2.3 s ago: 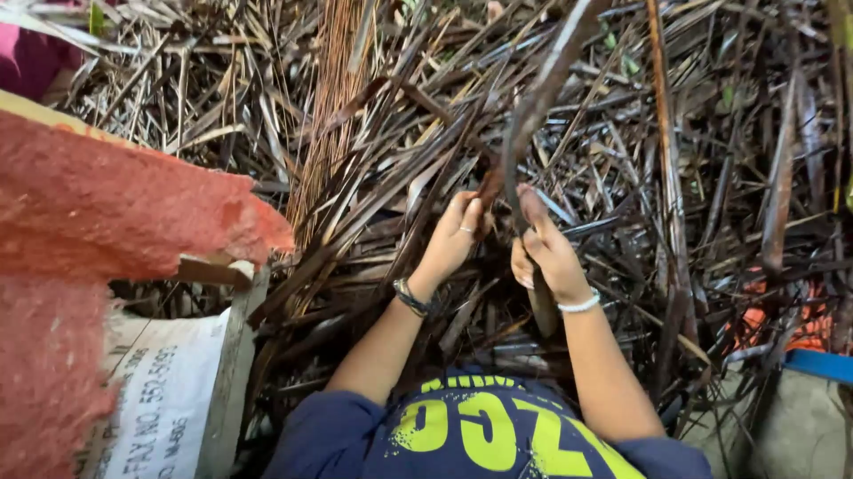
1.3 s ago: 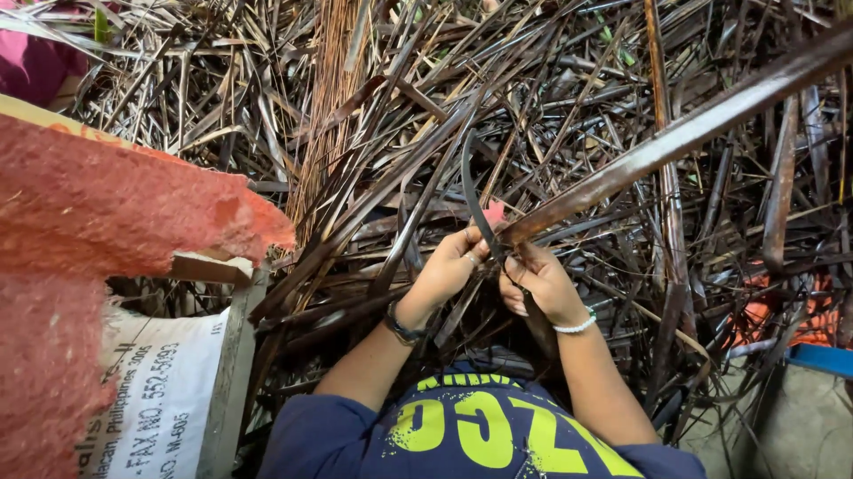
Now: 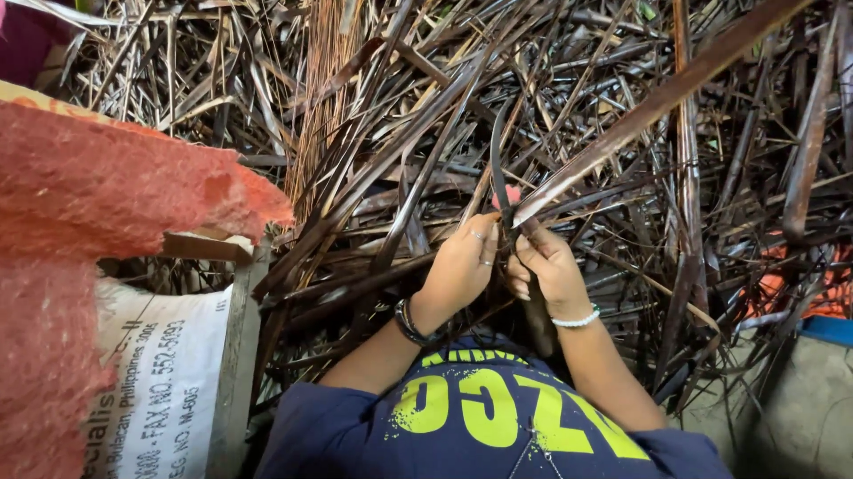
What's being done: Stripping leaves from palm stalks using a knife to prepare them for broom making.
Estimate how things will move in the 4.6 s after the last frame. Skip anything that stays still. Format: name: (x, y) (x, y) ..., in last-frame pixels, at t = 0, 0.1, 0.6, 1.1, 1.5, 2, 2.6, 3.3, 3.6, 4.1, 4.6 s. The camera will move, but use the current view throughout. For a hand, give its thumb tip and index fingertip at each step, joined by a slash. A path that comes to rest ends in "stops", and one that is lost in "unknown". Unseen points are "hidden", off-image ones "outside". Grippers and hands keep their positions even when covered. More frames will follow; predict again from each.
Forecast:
curved knife with wooden handle: (508, 226) (510, 226) (509, 233) (506, 235) (559, 215) (609, 191) (658, 170) (686, 153) (693, 150) outside (595, 206)
brown palm leaf stalk: (653, 106) (665, 117) (677, 145) (645, 127) (642, 131) (612, 180) (609, 192) (602, 186) (594, 189) (537, 217) (624, 157)
left hand: (497, 229)/(503, 217) (498, 231)/(505, 217) (492, 242)/(496, 229) (489, 238)/(487, 251) (472, 266)/(493, 256) (378, 287)/(393, 278) (335, 299)/(346, 314) (322, 301)/(348, 279) (315, 302)/(342, 280) (244, 312)/(252, 295) (501, 177)/(508, 165)
right hand: (518, 237)/(508, 223) (520, 238)/(510, 229) (522, 251)/(512, 247) (519, 249)/(504, 231) (562, 218)/(550, 216) (617, 195)/(612, 182) (653, 185)/(650, 189) (681, 167)/(680, 156) (692, 161)/(687, 160) outside (593, 216)/(588, 192)

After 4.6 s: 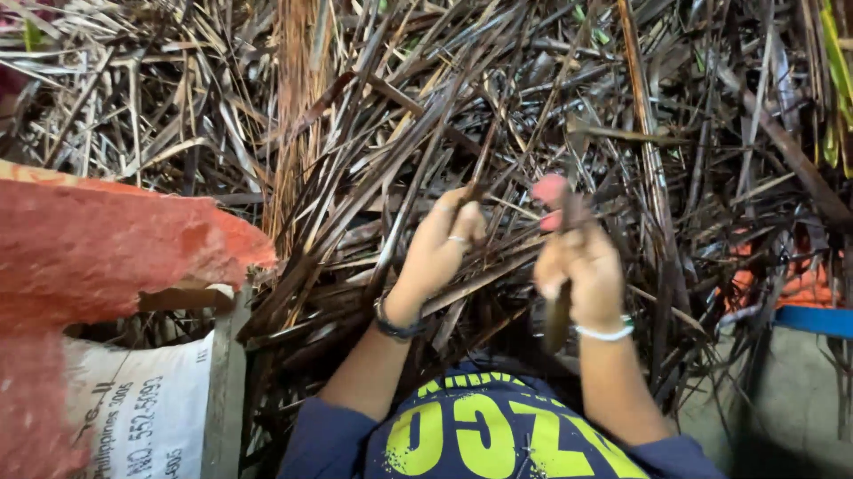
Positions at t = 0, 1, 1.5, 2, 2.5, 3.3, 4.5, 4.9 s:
curved knife with wooden handle: (565, 226) (525, 242) (504, 246) (511, 243) (502, 251) (522, 237) (600, 200) (657, 185)
brown palm leaf stalk: (586, 180) (654, 183) (645, 185) (639, 161) (644, 206) (612, 204) (552, 231) (538, 235)
left hand: (473, 207)/(479, 194) (489, 253)/(504, 239) (492, 256)/(495, 276) (485, 258)/(502, 247) (483, 259)/(486, 257) (464, 279)/(463, 280) (318, 338)/(325, 334) (288, 351)/(295, 343)
right hand: (564, 236)/(557, 214) (530, 255)/(511, 225) (523, 269)/(502, 275) (521, 259)/(503, 234) (518, 267)/(493, 262) (537, 253)/(522, 254) (602, 211)/(588, 189) (655, 189)/(646, 200)

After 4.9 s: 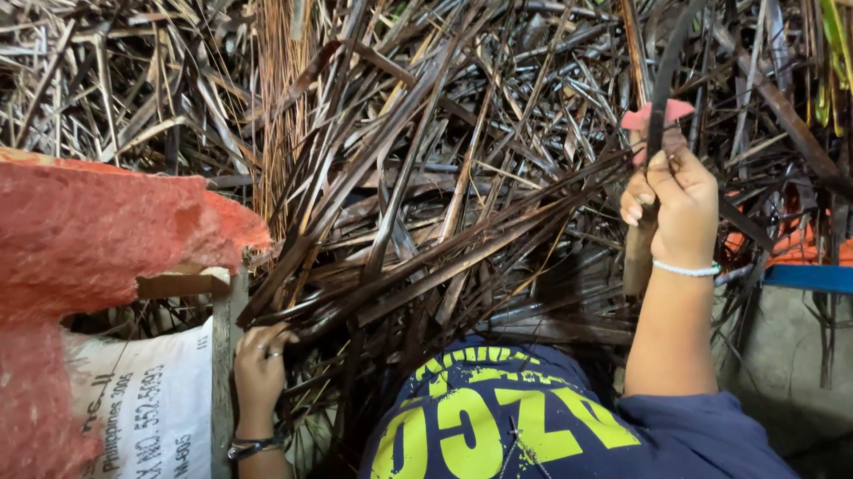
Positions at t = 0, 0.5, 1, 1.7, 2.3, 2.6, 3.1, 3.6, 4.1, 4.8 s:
curved knife with wooden handle: (653, 149) (781, 175) (547, 227) (506, 229) (506, 248) (502, 245) (500, 242) (578, 197) (563, 199) (602, 174)
brown palm leaf stalk: (533, 206) (512, 223) (576, 170) (621, 137) (623, 159) (618, 163) (615, 169) (588, 182) (564, 193) (550, 198)
left hand: (283, 335)/(289, 326) (226, 351)/(221, 339) (434, 245)/(441, 222) (478, 242)/(489, 220) (474, 241)/(486, 233) (469, 242)/(482, 233) (464, 257)/(482, 244) (429, 270)/(448, 257) (393, 284)/(412, 271) (293, 313)/(310, 304)
right hand: (651, 154)/(642, 165) (774, 160)/(791, 183) (543, 253)/(534, 206) (518, 253)/(498, 225) (518, 267)/(492, 225) (515, 264)/(495, 226) (530, 251)/(510, 213) (581, 209)/(560, 188) (570, 216)/(558, 192) (606, 190)/(597, 163)

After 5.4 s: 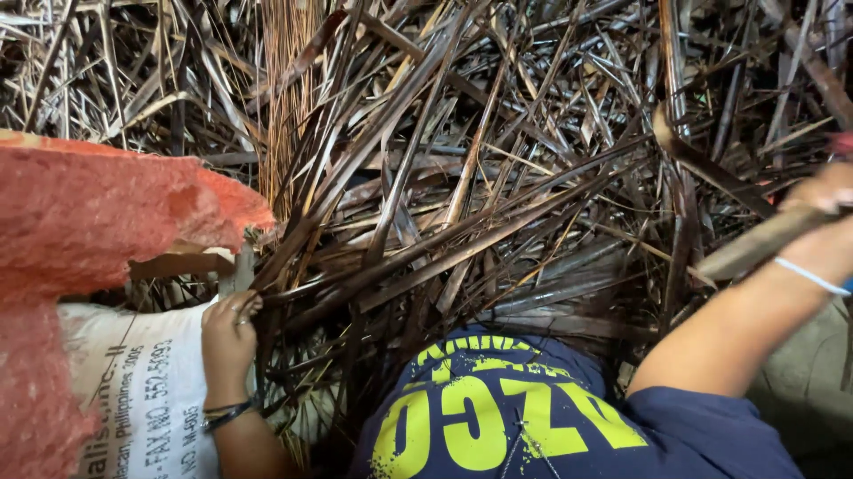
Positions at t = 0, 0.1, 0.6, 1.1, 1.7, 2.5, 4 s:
curved knife with wooden handle: (820, 213) (823, 221) (496, 241) (478, 251) (592, 192) (721, 170) (630, 192)
brown palm leaf stalk: (533, 220) (532, 225) (620, 168) (629, 175) (590, 188) (526, 218) (560, 205)
left hand: (238, 324)/(252, 292) (248, 309)/(264, 293) (443, 254)/(451, 245) (447, 256)/(455, 245) (374, 271)/(383, 269) (253, 318)/(273, 290) (305, 290)/(318, 280)
right hand: outside (827, 194)/(826, 196) (502, 263)/(494, 204) (489, 266)/(469, 242) (597, 205)/(574, 179) (713, 186)/(730, 150) (632, 212)/(607, 184)

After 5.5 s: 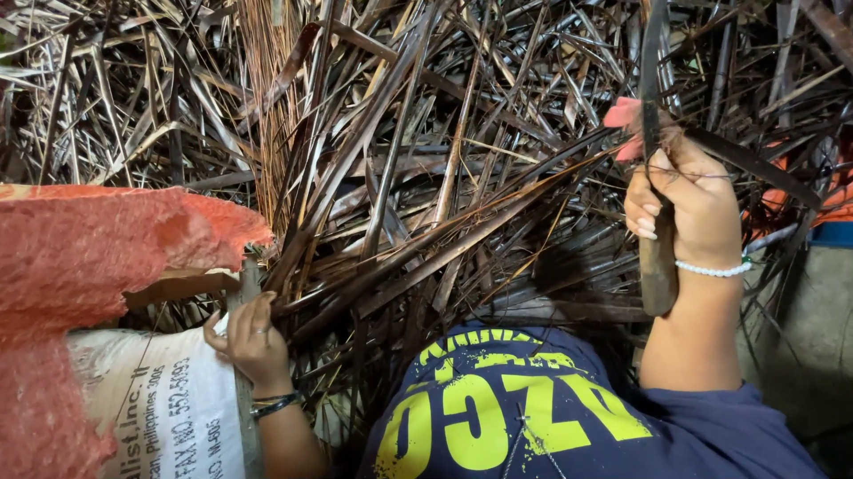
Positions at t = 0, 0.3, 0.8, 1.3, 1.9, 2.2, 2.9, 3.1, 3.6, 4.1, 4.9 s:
curved knife with wooden handle: (650, 140) (649, 138) (730, 106) (709, 121) (615, 188) (655, 191) (537, 216) (534, 215) (551, 191) (510, 222) (623, 125)
brown palm leaf stalk: (507, 200) (505, 199) (488, 214) (495, 184) (460, 114) (573, 194) (551, 200) (547, 198) (505, 211) (476, 241) (446, 252)
left hand: (261, 305)/(272, 294) (249, 321)/(258, 305) (221, 346)/(225, 322) (330, 241)/(318, 228) (561, 207)/(554, 189) (514, 201)/(507, 171) (490, 231)/(507, 226) (491, 233)/(505, 225) (476, 240)/(486, 231) (469, 252)/(485, 263) (438, 259)/(453, 266)
right hand: (644, 158)/(618, 116) (641, 157)/(614, 129) (742, 134)/(728, 119) (704, 143)/(687, 104) (615, 219)/(610, 196) (642, 229)/(636, 269) (549, 243)/(531, 208) (544, 234)/(520, 206) (554, 204)/(555, 212) (533, 251)/(507, 204) (601, 151)/(605, 157)

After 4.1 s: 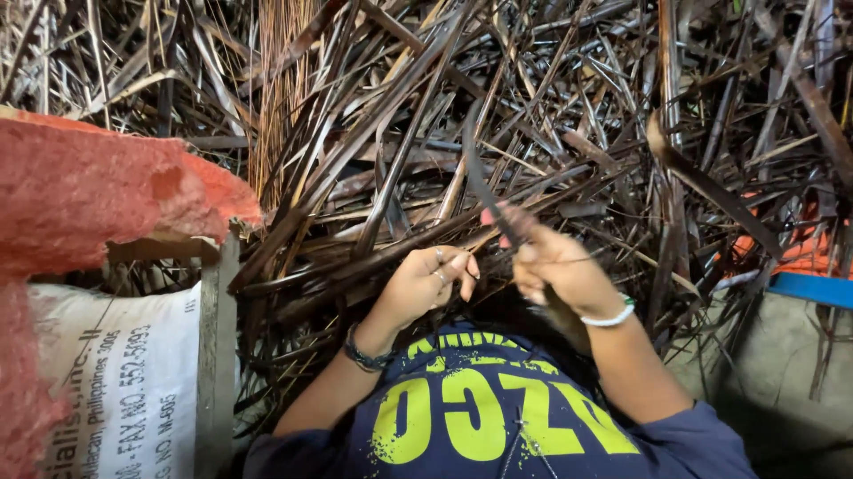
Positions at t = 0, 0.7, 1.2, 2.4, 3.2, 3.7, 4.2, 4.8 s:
curved knife with wooden handle: (509, 233) (628, 156) (491, 233) (564, 206) (586, 167) (566, 179) (561, 183) (567, 187)
brown palm leaf stalk: (473, 246) (440, 253) (462, 251) (452, 253) (384, 245) hidden hidden (265, 77)
left hand: (465, 256)/(479, 269) (431, 260)/(445, 268) (458, 261)/(468, 270) (439, 269)/(448, 279) (396, 255)/(394, 247) unknown
right hand: (527, 264)/(509, 215) (603, 178)/(607, 184) (506, 245)/(488, 227) (554, 229)/(534, 200) (589, 169)/(598, 169) (562, 176)/(563, 158) (561, 183)/(566, 172) (568, 183)/(568, 167)

